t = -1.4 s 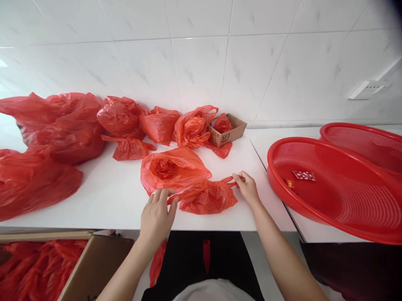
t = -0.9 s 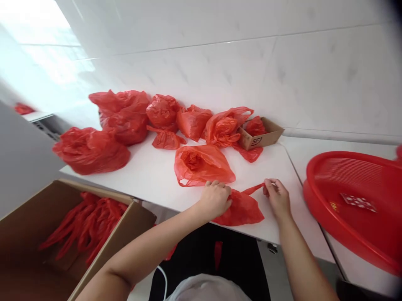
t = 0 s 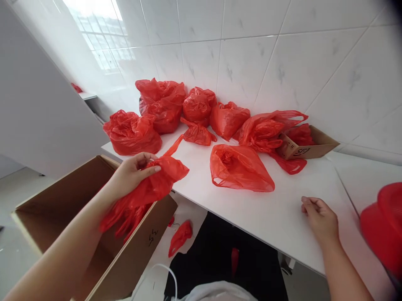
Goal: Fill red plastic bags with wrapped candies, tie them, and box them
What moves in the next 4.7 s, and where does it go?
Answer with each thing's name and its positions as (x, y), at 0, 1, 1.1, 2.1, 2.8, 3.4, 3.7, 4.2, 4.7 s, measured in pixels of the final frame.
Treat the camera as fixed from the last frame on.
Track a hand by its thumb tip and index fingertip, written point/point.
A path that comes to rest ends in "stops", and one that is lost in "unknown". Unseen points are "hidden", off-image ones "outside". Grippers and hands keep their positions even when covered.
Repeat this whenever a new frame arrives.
small knotted red plastic bag: (161, 176) (192, 140) stops
red bag of spare bags: (240, 168) (239, 165) (245, 169) (322, 175) (312, 182) stops
red plastic candy bag: hidden hidden hidden (315, 199) (305, 233) (274, 216) (274, 208) (279, 220) (263, 270)
left hand: (162, 166)/(159, 161) (228, 160)/(229, 150) (227, 167)/(230, 153) (292, 170)/(292, 160) (279, 209)/(273, 193) (257, 189)/(248, 183) (229, 173)/(224, 167) (253, 218)/(267, 220) (230, 220)/(233, 232)
right hand: (302, 199)/(303, 203) (249, 169)/(246, 168) (232, 164)/(232, 157) (393, 180)/(359, 176) (284, 198)/(280, 187) (298, 229)/(292, 231) (333, 224)/(325, 226) (318, 224)/(310, 224) outside

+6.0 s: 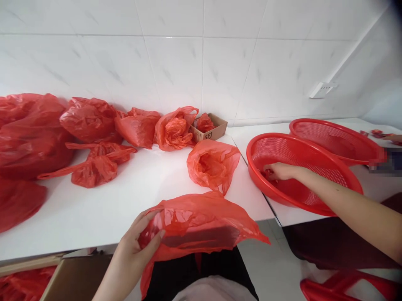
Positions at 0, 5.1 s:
red and white candy packet: (270, 171) (194, 208)
left hand: (165, 232)/(164, 208) (164, 237)/(152, 208)
right hand: (270, 167)/(274, 166) (264, 173)/(262, 170)

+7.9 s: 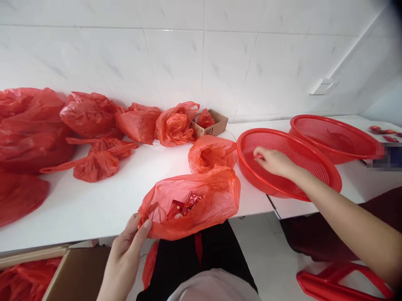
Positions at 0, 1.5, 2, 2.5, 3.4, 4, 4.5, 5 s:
red plastic candy bag: (192, 203) (149, 199) (152, 211) (142, 209) (174, 208) (181, 203) (179, 199) (179, 199)
right hand: (255, 159)/(255, 159) (227, 128)/(230, 128) (144, 148)/(155, 147) (159, 169)/(156, 167) (206, 173)/(215, 182) (194, 196)/(187, 192) (200, 189)/(190, 184) (202, 186)/(204, 188)

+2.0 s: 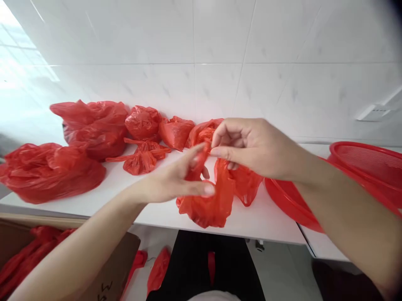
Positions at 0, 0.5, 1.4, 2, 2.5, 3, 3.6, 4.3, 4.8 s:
red plastic candy bag: (206, 199) (191, 192) (208, 205) (208, 207) (204, 201) (204, 201) (209, 200) (209, 203) (203, 206)
left hand: (215, 185)/(217, 151) (200, 155)/(202, 172) (167, 201)/(169, 215) (199, 196)/(199, 200) (194, 188)/(188, 200) (193, 191)/(186, 201) (209, 197)/(211, 187) (207, 203)/(210, 192) (174, 197)/(172, 205)
right hand: (212, 151)/(216, 152) (211, 169)/(209, 167) (236, 183)/(243, 193) (219, 204)/(213, 198) (224, 199)/(215, 193) (226, 196)/(227, 199) (226, 197)/(227, 199) (222, 198)/(220, 191) (236, 198)/(231, 198)

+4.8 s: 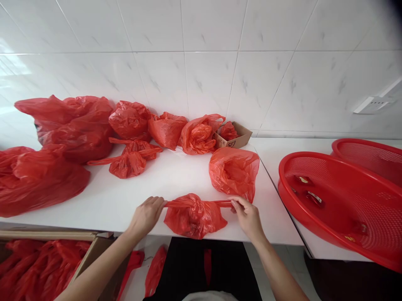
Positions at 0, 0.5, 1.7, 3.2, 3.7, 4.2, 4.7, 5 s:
red bag of spare bags: (234, 172) (234, 172) (231, 172) (254, 172) (251, 173) stops
red plastic candy bag: (195, 216) (204, 221) (129, 166) (134, 167) stops
empty red plastic bag: hidden hidden hidden (323, 186) (243, 219) (230, 222) (214, 215) (223, 219)
left hand: (165, 203)/(163, 210) (195, 212)/(200, 202) (129, 159)/(129, 154) (231, 162)/(226, 147) (199, 187)/(199, 183) (196, 201)/(192, 211) (151, 202)/(150, 195) (170, 207)/(169, 185)
right hand: (231, 201)/(227, 202) (244, 207)/(241, 203) (229, 180)/(227, 175) (335, 207)/(339, 204) (259, 201)/(253, 200) (264, 206)/(263, 200) (274, 203)/(273, 201) (265, 208)/(264, 205)

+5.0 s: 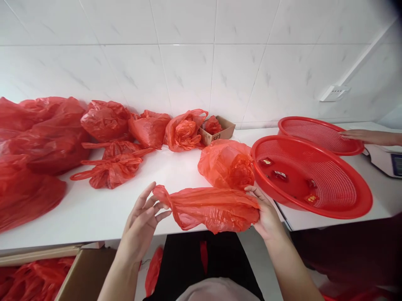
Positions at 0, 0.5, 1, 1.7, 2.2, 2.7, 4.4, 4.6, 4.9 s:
red bag of spare bags: (226, 164) (226, 164) (225, 153) (225, 159) stops
empty red plastic bag: (210, 209) (193, 223) (197, 243) (199, 205) (215, 199) (186, 195) hidden hidden outside
left hand: (156, 206)/(154, 184) (143, 208)/(139, 208) (160, 208)/(159, 193) (163, 204)/(162, 183) (203, 212)/(188, 188) (135, 208)/(140, 190) unknown
right hand: (248, 193)/(248, 190) (227, 198)/(226, 188) (223, 175)/(221, 167) (220, 213)/(210, 190) (206, 222)/(206, 189) (233, 199)/(217, 185) unknown

